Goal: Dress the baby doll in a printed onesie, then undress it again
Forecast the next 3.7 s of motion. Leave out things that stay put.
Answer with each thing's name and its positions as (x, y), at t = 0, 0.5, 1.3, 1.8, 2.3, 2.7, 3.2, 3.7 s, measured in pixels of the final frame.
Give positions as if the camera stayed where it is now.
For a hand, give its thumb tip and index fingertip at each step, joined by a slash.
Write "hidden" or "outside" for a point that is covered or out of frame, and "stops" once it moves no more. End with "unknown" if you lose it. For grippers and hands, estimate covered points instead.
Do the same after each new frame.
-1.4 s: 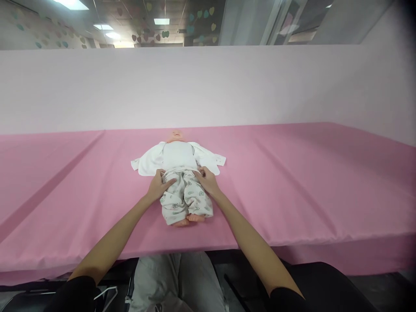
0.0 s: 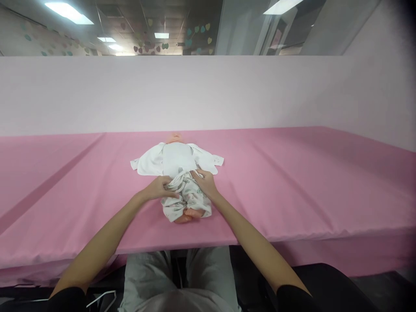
white printed baby pants: (185, 193) (189, 197) (192, 217) (189, 213) (197, 220) (201, 220) (202, 225) (203, 235)
left hand: (180, 197)/(171, 193) (186, 223)/(181, 193) (188, 226)/(184, 228) (183, 216)/(183, 219) (187, 227)/(185, 231) (187, 224)/(190, 226) (185, 240)/(193, 230) (185, 235)/(186, 236)
right hand: (192, 171)/(196, 180) (194, 204)/(195, 185) (194, 220)/(197, 213) (194, 209)/(190, 208) (199, 221)/(200, 208) (201, 221)/(206, 205) (203, 221)/(199, 214) (208, 252)/(211, 256)

